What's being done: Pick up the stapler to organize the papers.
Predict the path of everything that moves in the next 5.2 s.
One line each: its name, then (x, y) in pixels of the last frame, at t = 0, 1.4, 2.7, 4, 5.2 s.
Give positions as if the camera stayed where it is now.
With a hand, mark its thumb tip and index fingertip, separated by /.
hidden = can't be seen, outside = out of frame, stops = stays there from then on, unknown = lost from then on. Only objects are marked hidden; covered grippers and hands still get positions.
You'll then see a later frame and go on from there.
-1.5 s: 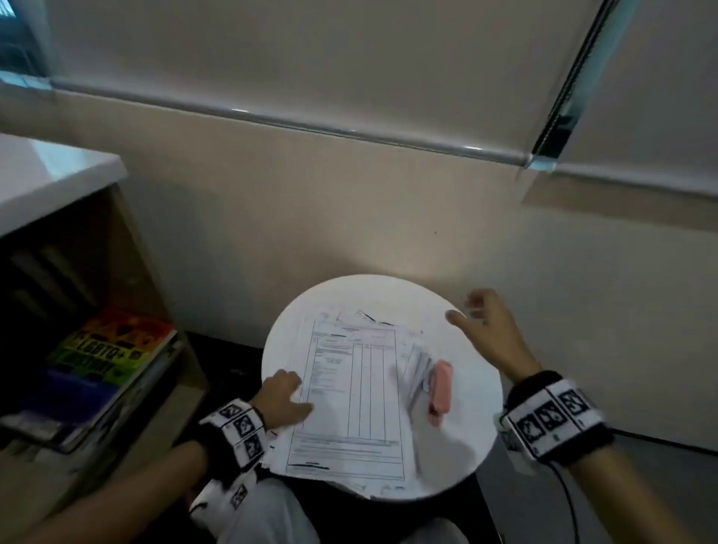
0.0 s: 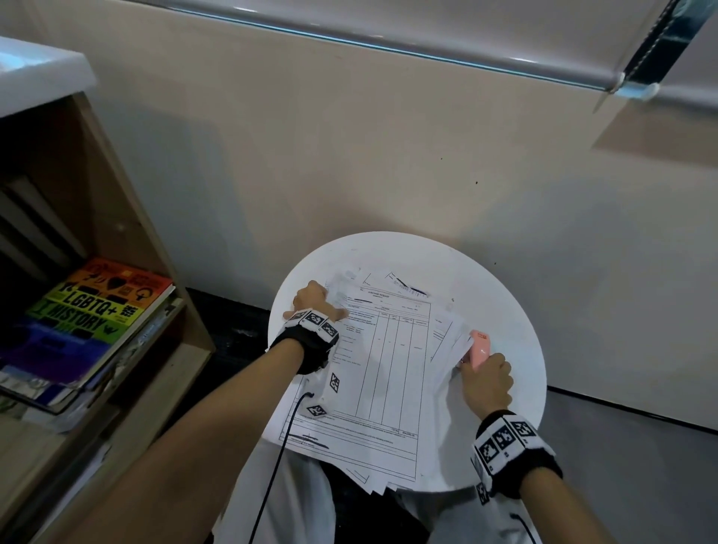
pink stapler: (479, 351) (369, 360) (398, 344) (429, 342) (333, 407)
set of printed request forms: (365, 381) (383, 465) (395, 461) (398, 457) (382, 447)
left hand: (349, 312)/(327, 300) (343, 372)/(356, 346) (359, 373)/(361, 342) (407, 390)/(409, 350) (252, 346)/(257, 345)
right hand: (463, 363)/(488, 365) (368, 357)/(382, 340) (388, 343)/(406, 326) (418, 339)/(437, 323) (334, 391)/(346, 357)

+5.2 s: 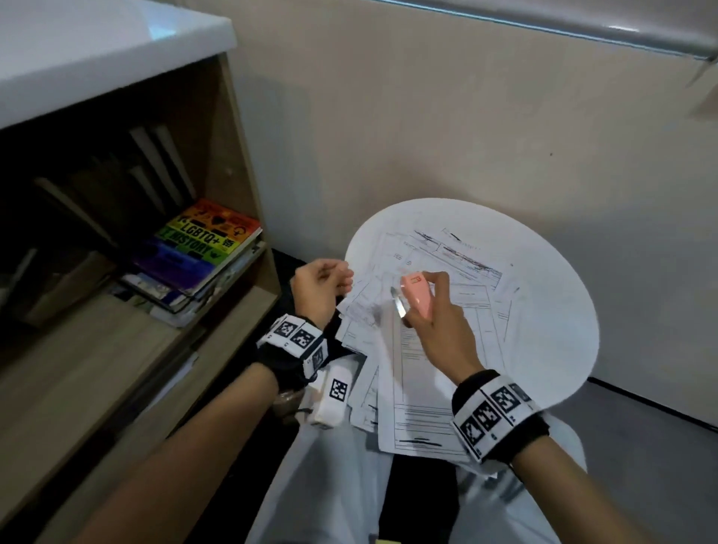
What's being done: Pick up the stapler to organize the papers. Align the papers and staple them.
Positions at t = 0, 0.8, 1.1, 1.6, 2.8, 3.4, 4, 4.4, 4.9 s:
pink stapler: (417, 298) (454, 328) (461, 330) (502, 352) (520, 353) (538, 361) (609, 311) (597, 268) (589, 260)
set of printed request forms: (438, 370) (438, 370) (438, 370) (443, 371) (454, 373) (462, 381) (488, 307) (491, 285) (511, 217)
left hand: (340, 266)/(344, 266) (280, 344)/(284, 348) (321, 293)/(325, 289) (412, 324)/(379, 297) (437, 305)/(425, 298) (425, 309)/(418, 303) (443, 227)/(449, 215) (461, 195)/(455, 148) (461, 173)/(433, 150)
right hand: (406, 308)/(419, 282) (444, 319)/(454, 301) (447, 317)/(458, 319) (472, 357)/(495, 353) (490, 364)/(510, 358) (504, 362)/(526, 361) (560, 331)/(566, 298) (556, 282)/(558, 259) (534, 282)/(567, 246)

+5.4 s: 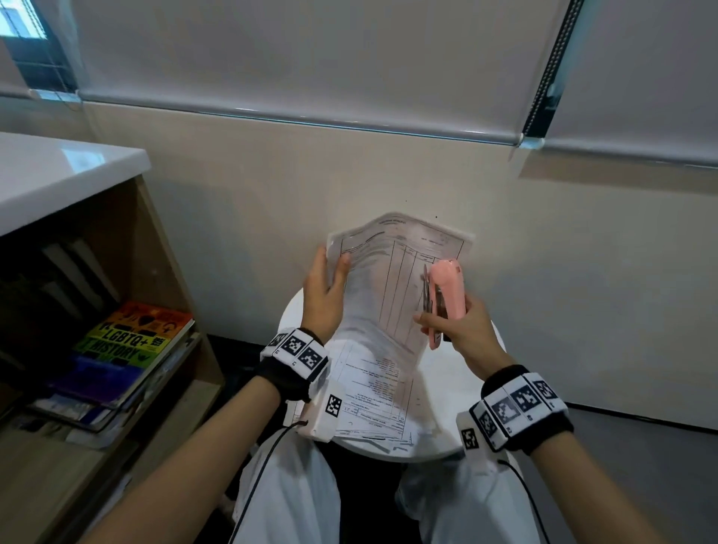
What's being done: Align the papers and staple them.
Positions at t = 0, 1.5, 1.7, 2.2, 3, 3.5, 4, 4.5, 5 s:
pink stapler: (445, 297) (415, 211) (460, 308) (538, 362) (470, 333) (453, 368) (453, 368) (485, 345) (367, 367)
set of printed request forms: (384, 294) (356, 350) (364, 346) (486, 381) (435, 344) stops
set of forms with scribbled header: hidden hidden hidden (376, 371) (340, 356) (341, 356) (343, 359) (364, 390) (376, 428)
left hand: (348, 253)/(350, 243) (324, 261)/(335, 281) (338, 256)/(358, 262) (361, 370)/(301, 341) (311, 359)/(283, 339) (307, 356)/(277, 331) (306, 345)/(298, 343) (322, 377)/(316, 349) (334, 390)/(328, 357)
right hand: (415, 318)/(429, 298) (405, 184)/(417, 184) (452, 277)/(428, 288) (521, 349)/(521, 358) (453, 324)/(467, 331) (440, 357)/(440, 364) (440, 356)/(440, 360) (471, 331)/(470, 338) (355, 358)/(361, 343)

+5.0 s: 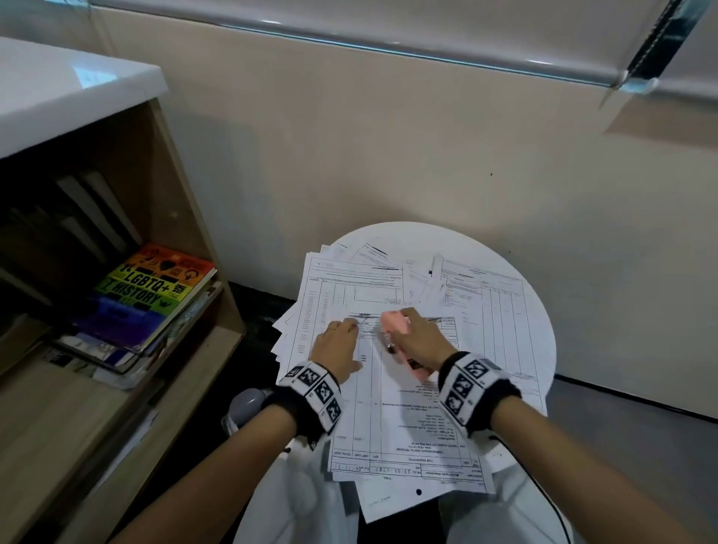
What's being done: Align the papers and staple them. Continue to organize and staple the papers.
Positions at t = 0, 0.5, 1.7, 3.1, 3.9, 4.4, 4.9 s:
pink stapler: (402, 340) (372, 318) (435, 331) (426, 313) (419, 314) (424, 356) (424, 359)
left hand: (363, 360)/(358, 324) (360, 363)/(360, 322) (410, 365)/(409, 322) (409, 368)/(414, 328) (400, 311)/(399, 309) (242, 387)/(245, 387) (242, 409)/(241, 416)
right hand: (390, 330)/(396, 312) (379, 333)/(373, 299) (431, 338)/(435, 317) (419, 312)/(429, 299) (415, 322)/(418, 289) (416, 354)/(421, 330) (417, 357)/(415, 334)

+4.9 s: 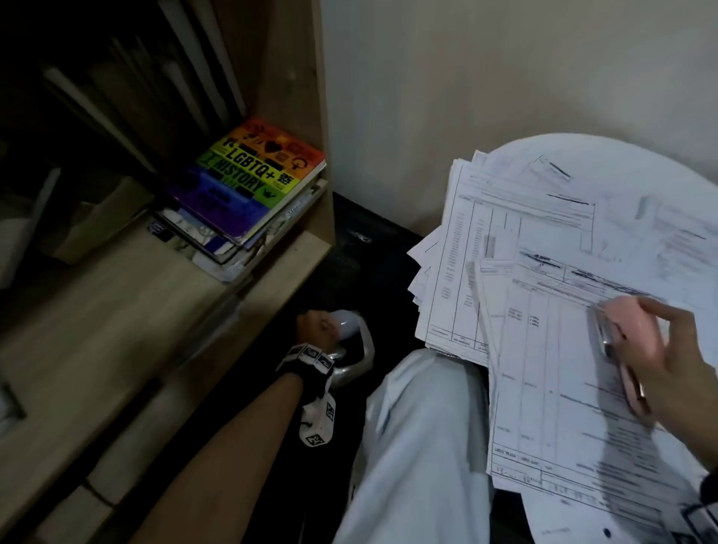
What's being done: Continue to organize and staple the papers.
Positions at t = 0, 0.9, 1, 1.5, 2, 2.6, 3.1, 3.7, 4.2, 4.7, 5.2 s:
pink stapler: (634, 350) (702, 378) (700, 372) outside (713, 371) outside outside outside outside outside outside
set of forms with scribbled header: (578, 393) (569, 390) (568, 387) (577, 387) (563, 400) outside outside outside outside outside outside
left hand: (340, 331)/(336, 336) (504, 306)/(469, 296) (500, 298)/(483, 291) (498, 268)/(510, 230) (579, 295)/(577, 288) outside outside outside outside outside outside
right hand: (615, 341)/(631, 311) (672, 367)/(690, 369) (672, 367)/(701, 362) (715, 361)/(712, 363) (696, 359)/(677, 364) outside outside outside outside outside outside

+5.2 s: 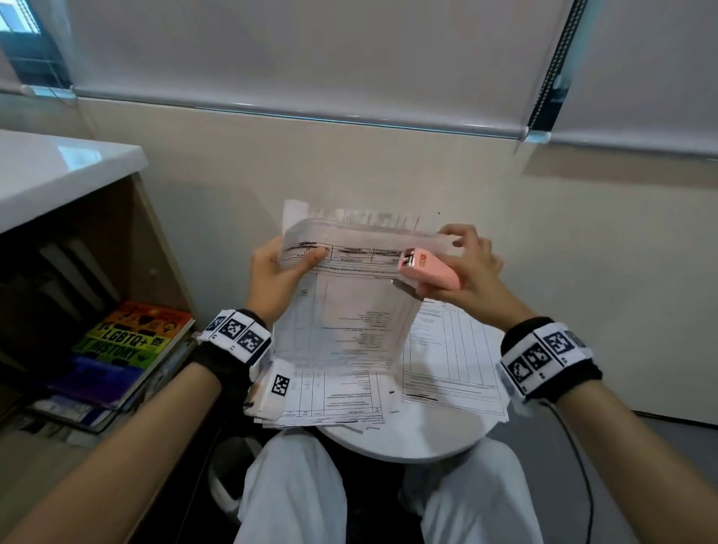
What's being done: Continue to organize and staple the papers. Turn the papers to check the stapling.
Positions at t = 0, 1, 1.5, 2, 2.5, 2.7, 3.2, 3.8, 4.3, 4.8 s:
pink stapler: (430, 269) (432, 259) (364, 183) (323, 187) (398, 196) (469, 274) (509, 366) (499, 334) (469, 365) (463, 377)
set of forms with scribbled header: (350, 292) (358, 288) (375, 353) (361, 346) (344, 320) (364, 304) (398, 364) (453, 356) (441, 350) (441, 350)
loose stack of printed table sheets: (337, 395) (337, 395) (337, 395) (337, 395) (337, 395) (337, 395) (337, 395) (342, 342) (336, 344) (322, 328)
left hand: (324, 249)/(322, 237) (312, 249)/(314, 246) (312, 250)/(311, 266) (297, 251)/(297, 266) (290, 249)/(289, 263) (303, 243)/(300, 257) (342, 281)/(359, 283) (307, 350)/(267, 337) (296, 345)/(281, 340) (289, 333)/(279, 320)
right hand: (415, 289)/(413, 267) (398, 262)/(417, 244) (348, 150)/(345, 164) (302, 170)/(300, 189) (388, 172)/(391, 177) (466, 242)/(442, 248) (512, 345)/(469, 342) (485, 319)/(487, 333) (452, 355)/(452, 369) (450, 364)/(448, 374)

